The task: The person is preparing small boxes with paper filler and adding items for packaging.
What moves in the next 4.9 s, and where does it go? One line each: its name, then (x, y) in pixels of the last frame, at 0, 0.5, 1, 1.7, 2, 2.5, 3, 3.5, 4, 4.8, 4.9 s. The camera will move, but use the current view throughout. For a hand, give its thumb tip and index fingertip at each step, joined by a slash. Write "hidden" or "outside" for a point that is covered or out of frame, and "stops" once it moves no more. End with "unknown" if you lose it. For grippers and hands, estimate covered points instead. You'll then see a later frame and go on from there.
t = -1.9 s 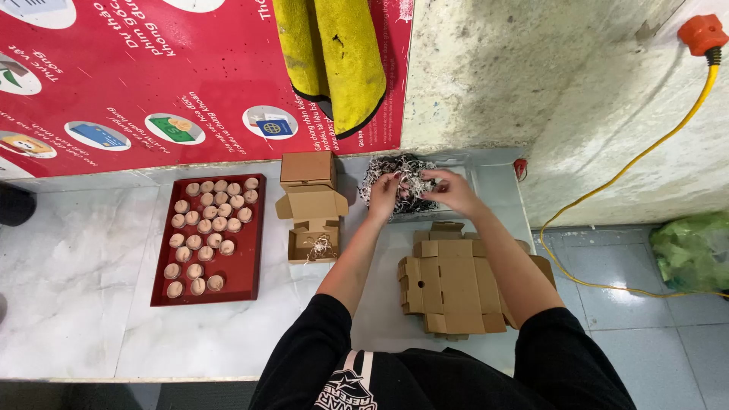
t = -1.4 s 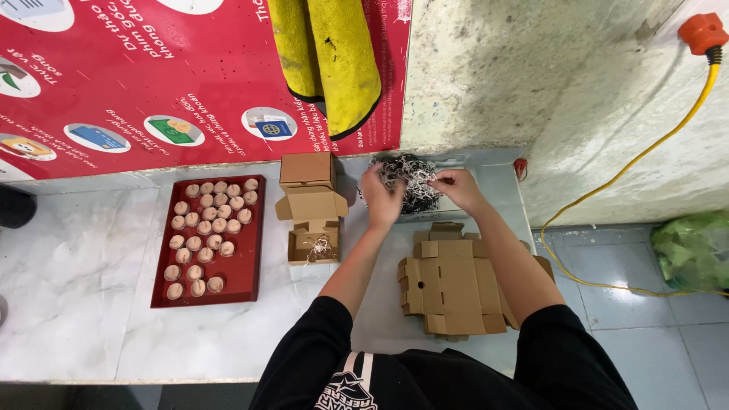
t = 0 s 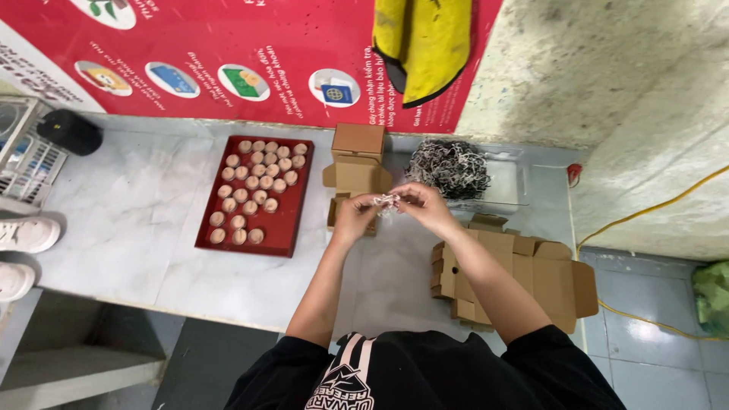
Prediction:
small tuft of white shredded paper: (386, 203) (353, 214) stops
clump of white shredded paper strands: hidden hidden hidden hidden (448, 173) (458, 176) (457, 174) (481, 164) (527, 146) (393, 181) (372, 186)
left hand: (382, 206)/(385, 196) (342, 211)/(346, 199) (366, 228)/(363, 223) (392, 193)/(390, 193) (446, 177)/(448, 163) (439, 176)/(442, 171) (430, 176)/(434, 169) (471, 190)/(464, 166) (452, 197)/(447, 192) (373, 221)/(375, 184) (373, 230)/(374, 196)
right hand: (398, 204)/(392, 193) (447, 187)/(441, 180) (447, 172)/(455, 161) (455, 175)/(456, 170) (459, 178)/(457, 171) (479, 174)/(477, 163) (476, 167)/(471, 163) (491, 158)/(488, 156) (541, 137)/(531, 139) (404, 158)/(399, 177) (377, 166)/(373, 179)

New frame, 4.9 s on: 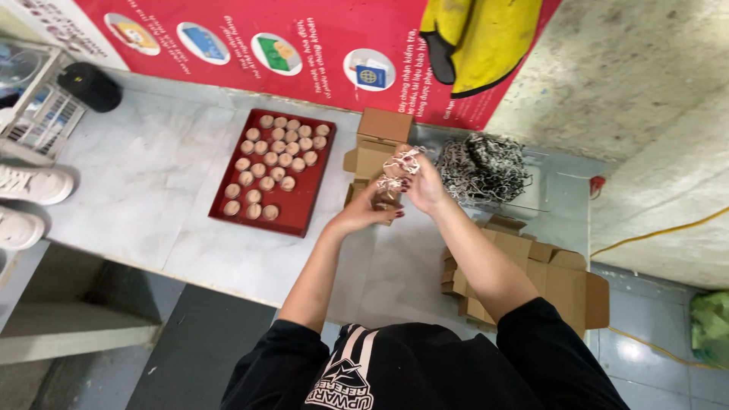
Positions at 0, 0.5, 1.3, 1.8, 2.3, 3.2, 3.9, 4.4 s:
small brown cardboard box: (371, 182) (371, 182) (371, 182) (371, 182) (371, 182) (371, 182) (368, 195) (365, 197)
clump of white shredded paper strands: (400, 171) (395, 169) (371, 200) (372, 207) (374, 207) (368, 204) (363, 202) (365, 209)
left hand: (394, 216)/(398, 182) (346, 176)/(353, 176) (358, 180)/(363, 172) (354, 203)/(355, 195) (356, 204)/(356, 189) (355, 208)/(362, 198) (377, 224)/(375, 214) (358, 222)/(360, 221)
right hand: (409, 150)/(404, 164) (403, 155)/(399, 158) (380, 208)/(369, 208) (389, 197)/(380, 195) (390, 211)/(383, 207) (373, 203)/(373, 197) (387, 213)/(382, 206) (382, 230)/(379, 225)

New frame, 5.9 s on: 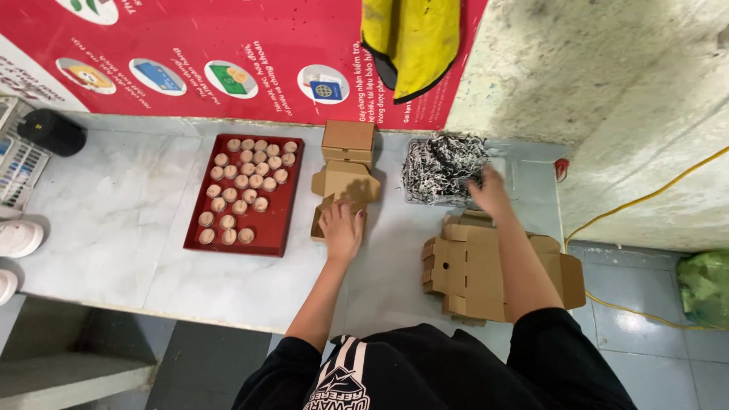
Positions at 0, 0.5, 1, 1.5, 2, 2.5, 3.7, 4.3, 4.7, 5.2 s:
small clear plastic bag: hidden hidden hidden (498, 159) (445, 172) (369, 214) (282, 225) (297, 256) (251, 200) (198, 204)
left hand: (360, 214)/(349, 203) (440, 184)/(430, 183) (448, 189)/(428, 189) (446, 187)/(430, 185) (409, 188)/(418, 180) (364, 212)/(366, 207) (263, 216)/(262, 212) (280, 235)/(284, 230) (231, 194)/(235, 193) (189, 218)/(185, 213)
right hand: (470, 180)/(486, 164) (441, 198)/(434, 192) (477, 181)/(482, 182) (508, 165)/(509, 162) (457, 184)/(456, 182) (381, 227)/(381, 195) (308, 233)/(306, 221) (302, 241)/(305, 228) (297, 229)/(296, 222) (249, 217)/(263, 204)

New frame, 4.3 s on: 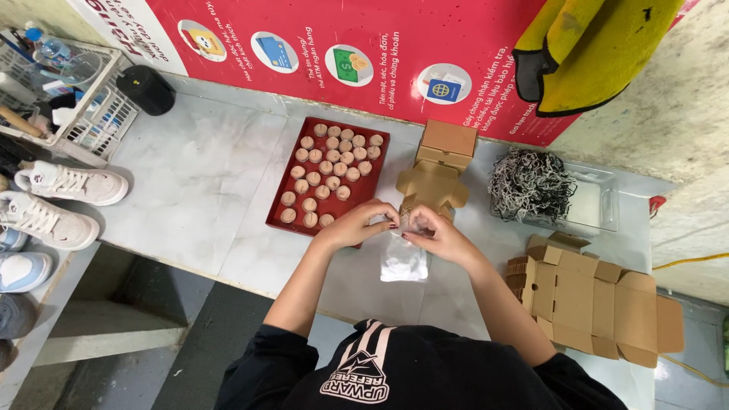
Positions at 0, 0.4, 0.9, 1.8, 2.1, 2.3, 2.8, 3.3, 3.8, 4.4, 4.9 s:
small clear plastic bag: (403, 253) (363, 189) (306, 184) (369, 193) (429, 215) (440, 231) (453, 235) (459, 229) (442, 207) (426, 216) (423, 220)
round beige tealight candle: (343, 192) (341, 193) (340, 193) (432, 184) (467, 194) (448, 209) (447, 216) (447, 221) (445, 210) (425, 217) (423, 223)
left hand: (393, 229)/(397, 225) (345, 180)/(348, 179) (295, 197)/(292, 191) (350, 199)/(350, 193) (412, 219)/(415, 213) (436, 236)/(442, 229) (440, 225)/(440, 218) (437, 214)/(434, 208) (418, 202)/(417, 198) (404, 211)/(402, 208) (399, 218)/(398, 209)
right hand: (406, 238)/(410, 225) (392, 223)/(390, 216) (331, 202)/(345, 192) (429, 199)/(434, 174) (474, 210)/(476, 184) (460, 221)/(449, 197) (453, 218)/(445, 210) (464, 210)/(456, 206) (474, 218)/(469, 214) (445, 222)/(448, 221) (444, 227)/(448, 222)

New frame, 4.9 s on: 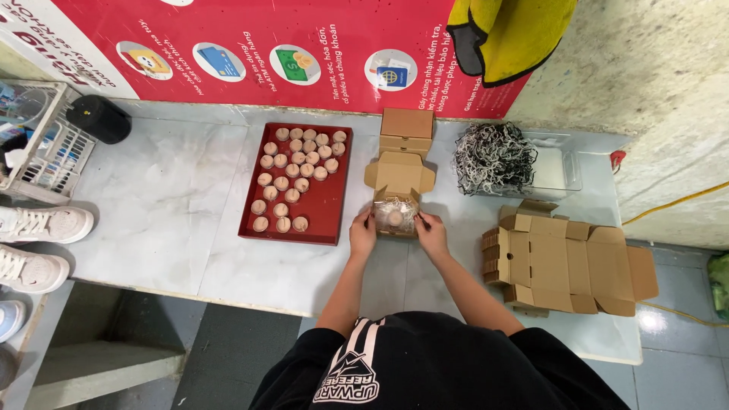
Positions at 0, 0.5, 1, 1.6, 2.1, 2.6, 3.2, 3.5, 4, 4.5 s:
small brown cardboard box: (398, 205) (402, 192) (417, 194) (413, 196) (412, 201) (421, 202) (415, 200) (411, 202) (414, 125) (409, 119)
small clear plastic bag: (395, 214) (402, 204) (416, 209) (409, 202) (411, 206) (415, 213) hidden hidden hidden hidden
round beige tealight candle: (395, 218) (402, 207) (418, 214) (408, 207) (410, 205) hidden hidden hidden hidden hidden
left hand: (371, 215)/(369, 207) (368, 211)/(365, 188) (408, 243)/(384, 183) (394, 224)/(371, 182) (397, 220)/(375, 184) (403, 223)/(382, 186) (397, 218)/(378, 186) (387, 213)/(375, 194) (390, 132)/(384, 115) (385, 122)/(380, 111)
right hand: (416, 218)/(419, 212) (434, 205)/(433, 185) (452, 191)/(442, 190) (451, 207)/(449, 183) (448, 206)/(444, 187) (445, 215)/(452, 189) (435, 219)/(441, 191) (440, 213)/(446, 192) (431, 148)/(444, 116) (425, 142)/(438, 112)

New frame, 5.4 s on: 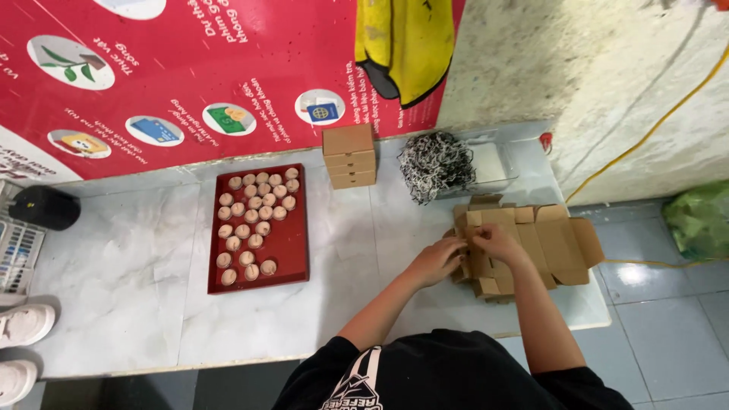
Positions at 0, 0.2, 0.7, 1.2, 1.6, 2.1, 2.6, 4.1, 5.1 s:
foldable brown cardboard box blank: (530, 247) (530, 247) (418, 183) (352, 209) (355, 231) (356, 231) (351, 229) (346, 221) (350, 219)
left hand: (460, 259)/(465, 245) (466, 262)/(466, 254) (374, 220)/(411, 209) (333, 251)/(340, 240) (339, 258)/(338, 253) (340, 261)/(333, 235) (347, 259)/(329, 224) (343, 261)/(343, 246) (375, 251)/(369, 224)
right hand: (470, 241)/(476, 239) (490, 228)/(491, 230) (412, 261)/(412, 253) (393, 238)/(398, 210) (393, 249)/(396, 232) (383, 259)/(382, 220) (378, 246)/(371, 210) (377, 247)/(370, 235) (457, 188)/(458, 181)

